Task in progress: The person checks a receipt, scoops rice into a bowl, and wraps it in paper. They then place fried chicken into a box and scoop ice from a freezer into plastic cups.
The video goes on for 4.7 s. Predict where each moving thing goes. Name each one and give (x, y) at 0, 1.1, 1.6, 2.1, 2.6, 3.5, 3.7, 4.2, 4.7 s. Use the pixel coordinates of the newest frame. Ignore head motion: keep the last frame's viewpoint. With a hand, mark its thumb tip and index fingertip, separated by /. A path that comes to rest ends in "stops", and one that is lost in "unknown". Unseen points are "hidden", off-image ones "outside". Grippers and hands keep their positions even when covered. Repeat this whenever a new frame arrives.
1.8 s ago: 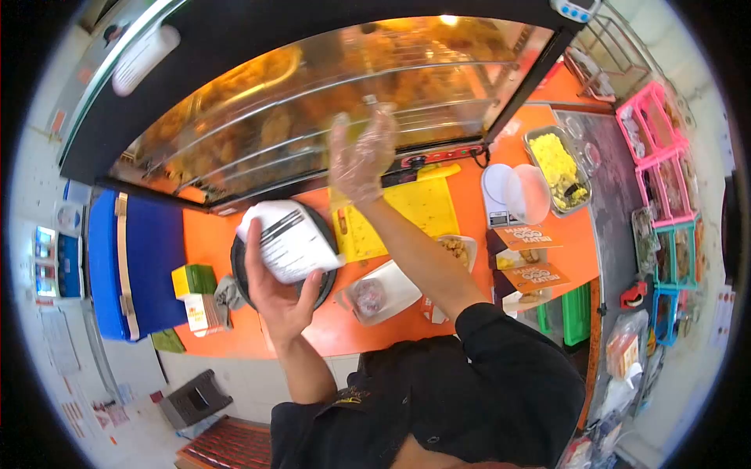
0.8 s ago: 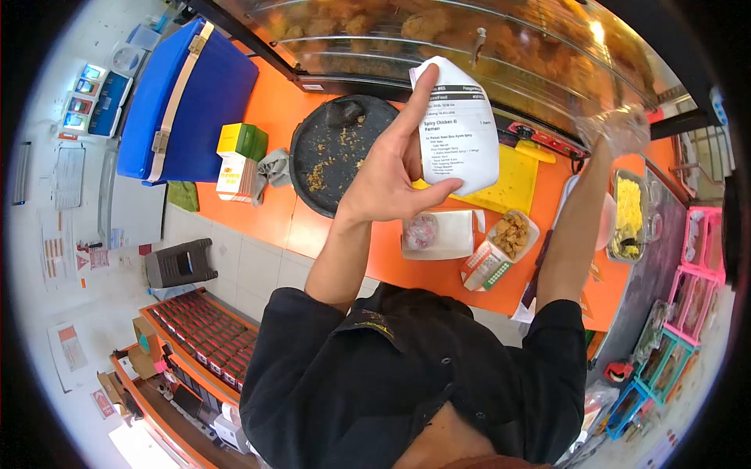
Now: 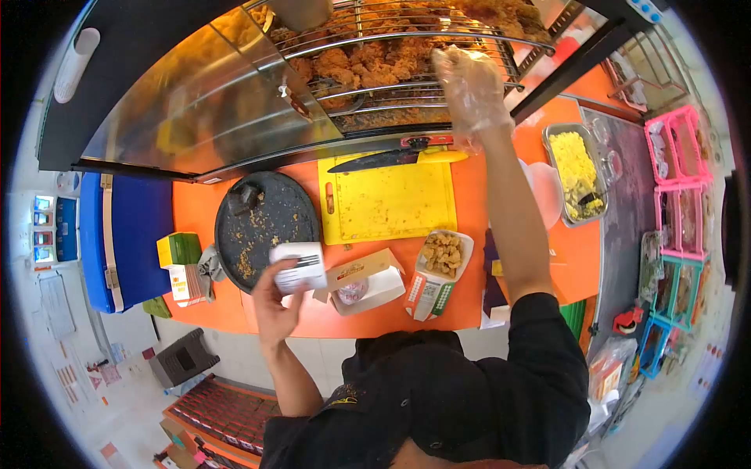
white paper receipt: (298, 267) (325, 268) (320, 255) (304, 269) (308, 282) (313, 303) (315, 313) (305, 286) (314, 253)
white cardboard takeout box: (366, 285) (367, 281) (358, 279) (359, 292) (364, 314) (373, 309) (373, 306) (368, 287) (372, 286)
fried chicken piece: hidden (471, 74) (363, 275) hidden hidden hidden hidden hidden (389, 257)
fried chicken piece: hidden hidden hidden hidden hidden hidden hidden (378, 109) (406, 293)
left hand: (313, 290)/(297, 259) (327, 282)/(328, 265) (319, 269)/(321, 259) (273, 281)/(291, 275) (314, 300)/(321, 307) (312, 304)/(320, 305) (314, 313)/(321, 312) (327, 311)/(309, 290) (319, 262)/(318, 265)
right hand: (433, 61)/(446, 52) (443, 45)/(455, 40) (352, 289)/(350, 272) (366, 114)/(356, 99) (372, 88)/(361, 77) (366, 92)/(353, 75) (370, 96)/(356, 79) (375, 125)/(376, 112) (397, 301)/(396, 287)

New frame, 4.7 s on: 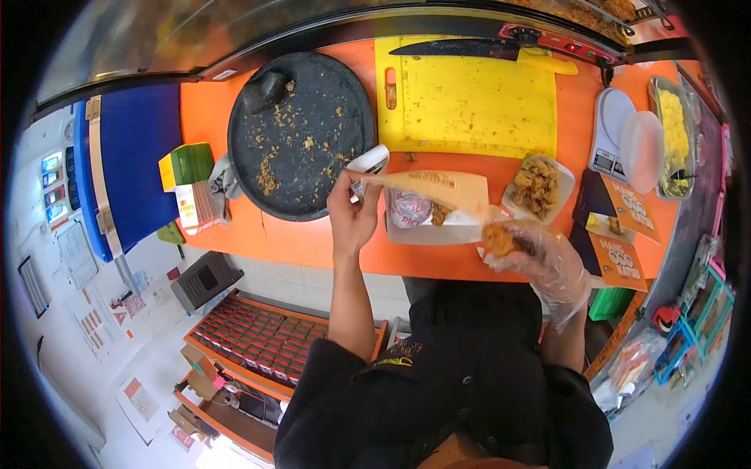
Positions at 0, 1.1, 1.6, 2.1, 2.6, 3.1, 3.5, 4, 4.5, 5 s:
white paper receipt: (368, 164) (377, 173) (358, 212) (357, 214) (357, 214) (355, 209) (376, 167) (300, 233) (370, 271) (364, 285)
white cardboard takeout box: (434, 211) (452, 193) (430, 209) (424, 213) (425, 208) (435, 194) (452, 180) (458, 201) stops
paper-wrapped rice ball: (410, 209) (449, 196) hidden hidden hidden hidden (444, 188) (444, 188) (444, 188) hidden
fried chicken piece: (500, 240) (414, 199) (414, 199) (414, 199) (414, 199) (414, 199) (414, 199) (414, 199) (414, 199) hidden
fried chicken piece: hidden hidden hidden hidden hidden outside (486, 230) (430, 216) hidden hidden
left hand: (375, 178)/(373, 181) (392, 195)/(393, 176) (391, 232)/(365, 206) (393, 233)/(366, 211) (395, 233)/(368, 209) (403, 237)/(363, 207) (395, 175)/(393, 162) (333, 238)/(300, 225) (380, 283)/(345, 249) (355, 292)/(310, 269)
right hand: (501, 260)/(496, 233) (442, 231)/(439, 202) outside outside outside outside (525, 211)/(519, 202) (443, 215)/(432, 195) (459, 237)/(444, 227) (367, 300)/(362, 283)

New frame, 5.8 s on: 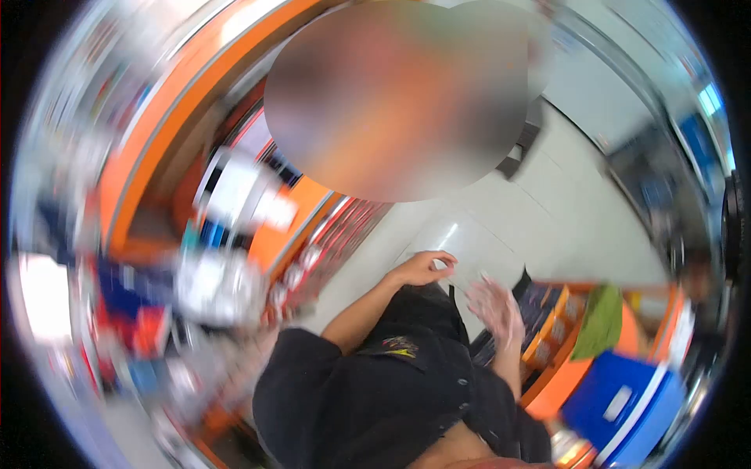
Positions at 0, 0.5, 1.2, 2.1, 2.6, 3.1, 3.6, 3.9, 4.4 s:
left hand: (448, 275)/(451, 267) (571, 218)/(569, 216) (630, 322)/(631, 318) (676, 284)/(683, 291) (701, 267)/(699, 271) (708, 287)/(708, 288) (701, 366)/(700, 365) (687, 398)/(685, 399) (667, 429)/(665, 430)
right hand: (507, 289)/(484, 279) (588, 252)/(582, 235) (597, 353)/(590, 353) (689, 298)/(684, 306) (698, 258)/(700, 263) (711, 323)/(712, 324) (689, 369)/(687, 370) (670, 404)/(668, 404) (651, 442)/(652, 440)

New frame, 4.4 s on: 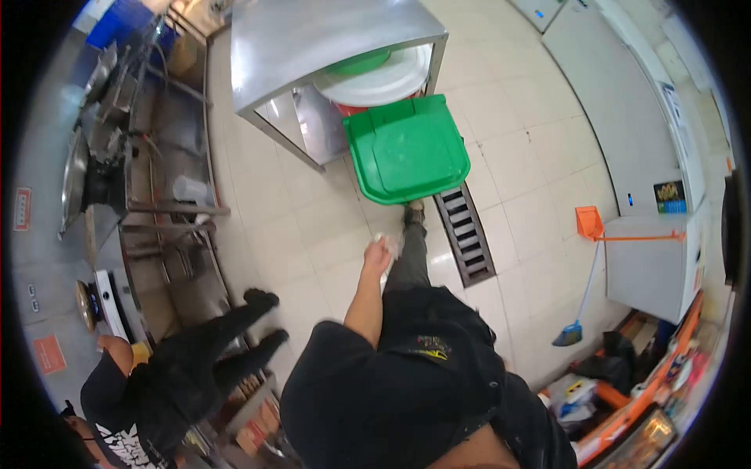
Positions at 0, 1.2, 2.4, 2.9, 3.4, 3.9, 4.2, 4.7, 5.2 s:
clear plastic cup: hidden hidden outside outside outside outside outside outside (495, 404)
clear plastic cup: hidden hidden outside outside outside outside outside outside (511, 398)
left hand: (385, 238)/(389, 234) (425, 443)/(411, 450) outside outside outside outside outside outside (477, 422)/(482, 398)
right hand: (499, 357)/(496, 361) (408, 435)/(415, 426) outside outside outside outside outside outside (507, 412)/(534, 396)

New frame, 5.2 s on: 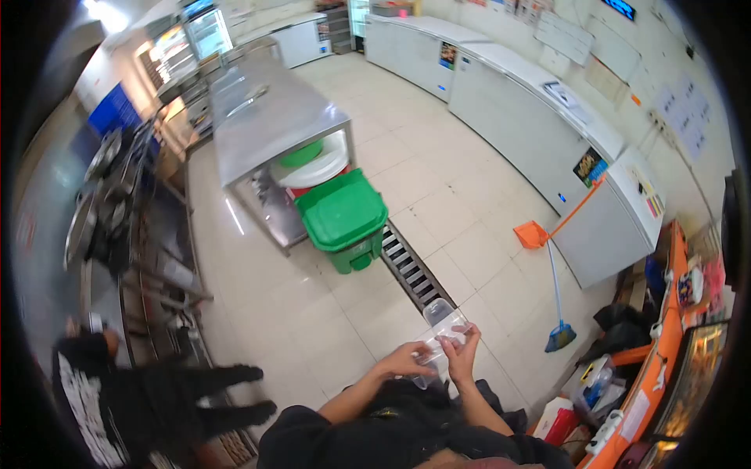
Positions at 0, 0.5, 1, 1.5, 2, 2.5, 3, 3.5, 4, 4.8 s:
clear plastic cup: (437, 345) (466, 137) (434, 59) (387, 64) (385, 40) (408, 19) stops
clear plastic cup: (449, 333) (469, 138) (435, 61) (403, 47) (384, 40) (408, 19) (418, 15) stops
white chest freezer lid: (446, 29) (446, 29) (446, 29) (446, 29) (441, 26) (464, 9) (450, 14) stops
left hand: (431, 373)/(428, 353) (470, 130)/(471, 114) (432, 57)/(435, 58) (395, 61)/(390, 69) (386, 38)/(384, 42) (409, 16)/(408, 21) (422, 16)/(419, 17) stops
right hand: (447, 341)/(470, 320) (475, 133)/(470, 141) (436, 58)/(438, 65) (432, 42)/(429, 43) (434, 25)/(432, 27) outside (422, 33)/(421, 34) (422, 31)/(423, 32) (423, 31)/(422, 32) (417, 36)/(417, 37)

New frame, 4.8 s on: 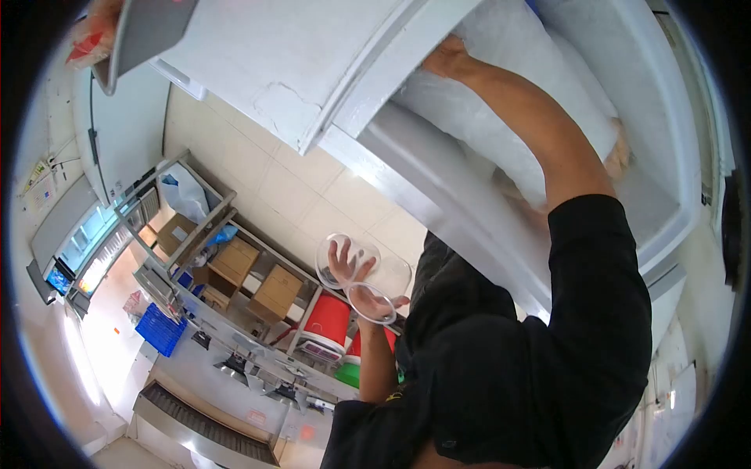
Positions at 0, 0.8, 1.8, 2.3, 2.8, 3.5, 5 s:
clear plastic cup: (347, 260) (362, 248) (388, 215) (366, 251) (371, 265) (416, 286) (253, 58)
clear plastic cup: (378, 292) (396, 286) (419, 262) (398, 286) (405, 302) (432, 332) (284, 114)
large plastic bag of ice: (505, 100) (507, 99) (502, 102) (513, 109) (513, 109) (568, 176) (520, 103)
metal ice scoop: hidden hidden hidden (484, 29) (438, 126) (541, 261) (485, 55)
left hand: (411, 299)/(371, 256) (434, 290)/(395, 245) (447, 263)/(416, 218) (430, 289)/(394, 252) (436, 306)/(398, 267) (466, 345)/(440, 276) (341, 142)/(288, 54)
right hand: (411, 54)/(409, 42) (428, 82)/(425, 80) (454, 57)/(455, 53) (504, 55)/(500, 20) (486, 115)/(486, 110) (577, 271)/(580, 266) (492, 67)/(506, 68)

